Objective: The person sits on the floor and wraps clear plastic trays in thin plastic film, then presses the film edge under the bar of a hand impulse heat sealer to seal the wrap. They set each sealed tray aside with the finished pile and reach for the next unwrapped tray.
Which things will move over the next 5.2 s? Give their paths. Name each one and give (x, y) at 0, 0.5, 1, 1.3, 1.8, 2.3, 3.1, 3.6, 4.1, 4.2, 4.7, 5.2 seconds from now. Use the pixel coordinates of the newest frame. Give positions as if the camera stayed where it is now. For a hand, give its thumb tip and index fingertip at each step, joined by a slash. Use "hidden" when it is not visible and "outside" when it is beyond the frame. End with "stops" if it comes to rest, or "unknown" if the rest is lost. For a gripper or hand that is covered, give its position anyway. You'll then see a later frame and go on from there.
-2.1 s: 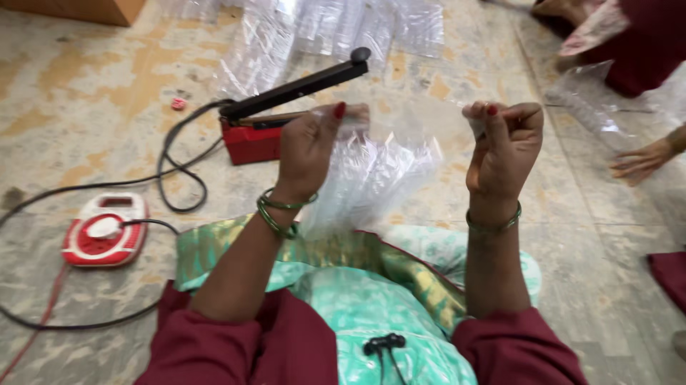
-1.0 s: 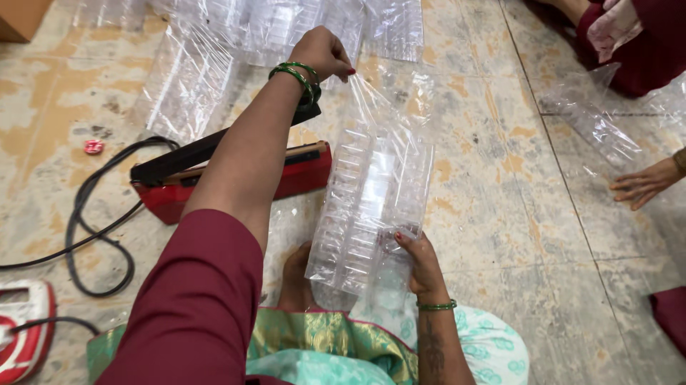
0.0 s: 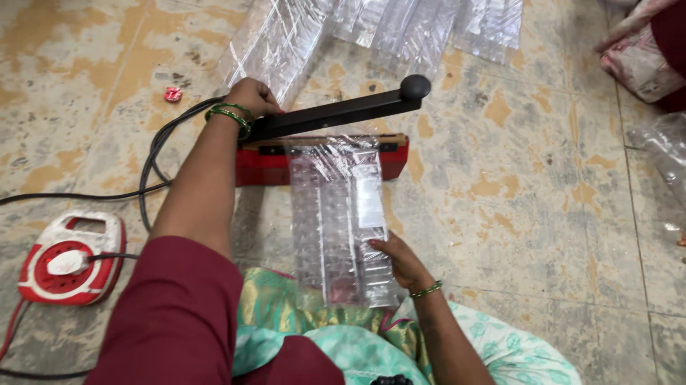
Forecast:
red and black heat sealer: (316, 141) (316, 141) (331, 145) (327, 146) (326, 145) (323, 143) (309, 148) stops
clear plastic tray in film: (341, 225) (345, 228) (346, 229) (339, 235) (334, 233) (333, 233) (344, 210) (348, 211) (578, 106) (606, 87) outside outside
left hand: (279, 114)/(275, 108) (289, 115)/(285, 110) (292, 120)/(285, 119) (288, 124)/(282, 122) (285, 122)/(278, 122) (283, 123)/(276, 122) (327, 224)/(312, 206) (319, 252)/(304, 215) (339, 251)/(304, 210) (336, 261)/(303, 218) (334, 281)/(299, 211) (326, 275)/(291, 207)
right hand: (370, 242)/(365, 228) (433, 147)/(452, 130) (407, 100)/(405, 111) (400, 103)/(407, 116) (390, 101)/(404, 119) (389, 98)/(402, 117) (415, 143)/(438, 123) (372, 299)/(377, 247) (560, 218)/(573, 188) (563, 162)/(581, 143) outside (571, 188)/(598, 202)

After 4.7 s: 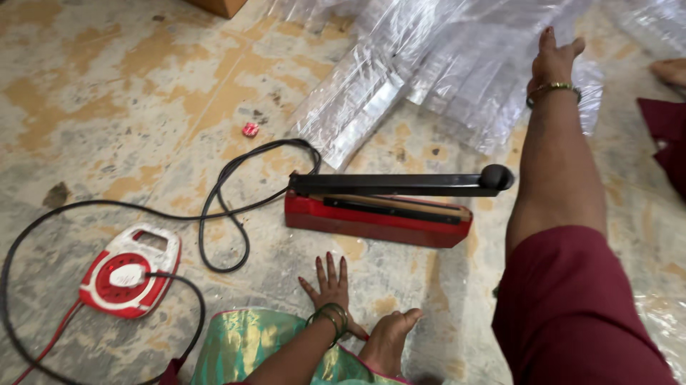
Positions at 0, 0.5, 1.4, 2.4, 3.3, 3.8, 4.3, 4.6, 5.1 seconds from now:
clear plastic tray in film: (504, 37) (491, 69) hidden hidden hidden hidden hidden hidden hidden
clear plastic tray in film: (662, 332) (662, 332) (654, 382) outside (569, 358) (444, 303) (383, 289) (384, 283) (381, 292)
left hand: (362, 338)/(340, 256) (355, 329)/(332, 250) (323, 325)/(306, 248) (505, 325)/(507, 324) (521, 167)/(503, 162) (399, 164)/(382, 154) (355, 160)/(343, 160) (364, 161)/(349, 163) (365, 166)/(353, 169)
right hand: (553, 11)/(570, 30) (643, 293)/(674, 315) (609, 304)/(604, 297) outside/(630, 381) (530, 332)/(519, 313) (469, 319)/(459, 301) (408, 301)/(407, 296) (527, 174)/(526, 172) (471, 165)/(467, 185)

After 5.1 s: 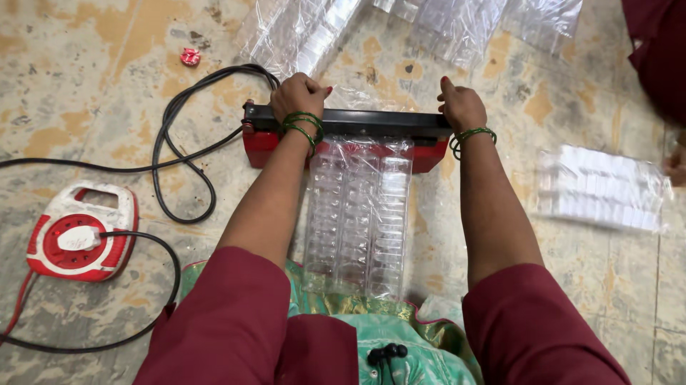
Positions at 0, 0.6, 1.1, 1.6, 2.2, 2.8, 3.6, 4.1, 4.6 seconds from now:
clear plastic tray in film: (357, 219) (352, 220) (351, 219) (352, 214) (360, 190) (396, 193) outside outside hidden
left hand: (329, 90)/(316, 94) (325, 89)/(312, 95) (324, 89)/(311, 95) (329, 88)/(314, 83) (345, 208)/(335, 192) (345, 269)/(338, 212) (369, 226)/(353, 218) (361, 229)/(348, 227) (327, 240)/(309, 194)
right hand: (444, 78)/(440, 102) (438, 77)/(438, 103) (439, 76)/(439, 101) (439, 68)/(442, 96) (410, 207)/(407, 195) (389, 286)/(392, 246) (517, 15)/(512, 10) outside (516, 220)/(569, 207)

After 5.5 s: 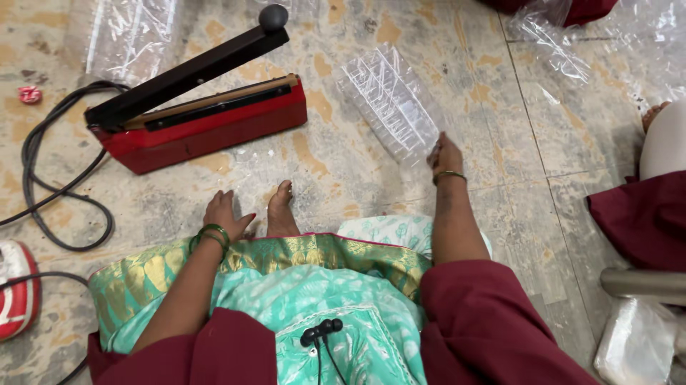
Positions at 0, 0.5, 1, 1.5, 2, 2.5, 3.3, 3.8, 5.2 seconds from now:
clear plastic tray in film: (391, 105) (377, 151) (351, 167) (341, 174) (367, 150) (341, 146) (285, 179) (265, 184) (267, 189)
left hand: (257, 214)/(232, 185) (384, 186)/(408, 167) (324, 131)/(322, 120) (313, 128)/(272, 54) (376, 100)/(371, 100) outside (205, 82)/(190, 85) (179, 81)/(170, 84) (182, 84)/(174, 92)
right hand: (440, 126)/(440, 140) (424, 99)/(417, 113) (390, 121)/(392, 103) (439, 116)/(454, 108) (355, 185)/(369, 142) (377, 165)/(371, 149) (327, 175)/(320, 172) (310, 167)/(319, 165) (281, 22)/(303, 39)

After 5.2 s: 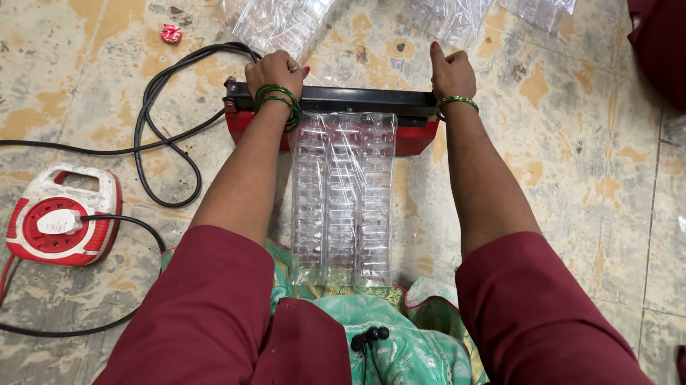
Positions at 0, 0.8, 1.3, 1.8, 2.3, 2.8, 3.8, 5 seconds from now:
clear plastic tray in film: (343, 201) (344, 197) (347, 181) (370, 189) (385, 71) outside hidden hidden
clear plastic tray in film: hidden hidden hidden hidden hidden hidden (581, 278) (494, 262)
left hand: (305, 68)/(294, 74) (313, 73)/(296, 61) (318, 183)/(314, 181) (319, 230)/(324, 177) (285, 170)/(306, 170) (346, 211)/(353, 199) (277, 194)/(277, 182) (410, 250)/(424, 155)
right hand: (433, 41)/(443, 64) (442, 33)/(455, 53) (403, 172)/(402, 157) (377, 269)/(393, 224) (415, 182)/(403, 147) outside (505, 291)/(557, 254) (569, 329)/(563, 314)

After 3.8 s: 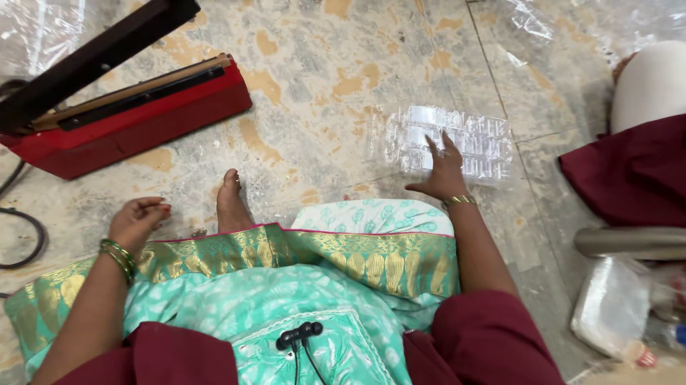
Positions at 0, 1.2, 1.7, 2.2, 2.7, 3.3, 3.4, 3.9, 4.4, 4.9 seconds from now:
red and black heat sealer: (118, 102) (118, 102) (118, 102) (118, 102) (118, 102) (118, 102) (118, 102) (118, 102) (136, 92) (143, 102)
clear plastic tray in film: (452, 144) (304, 152) (282, 175) (329, 146) (303, 115) (265, 154) (248, 167) (231, 173) (230, 173) (225, 183)
left hand: (163, 209)/(160, 199) (271, 188)/(215, 95) (248, 131)/(249, 125) (292, 103)/(290, 92) outside (183, 51)/(161, 56) (148, 64)/(124, 67) (129, 74)/(111, 77) (131, 70)/(118, 78) (131, 82)/(121, 92)
right hand: (407, 189)/(427, 135) (373, 171)/(367, 163) (394, 140)/(391, 130) (317, 174)/(324, 148) (347, 165)/(340, 150) (314, 172)/(306, 165) (298, 182)/(289, 178) (288, 162)/(283, 162) outside (218, 12)/(250, 33)

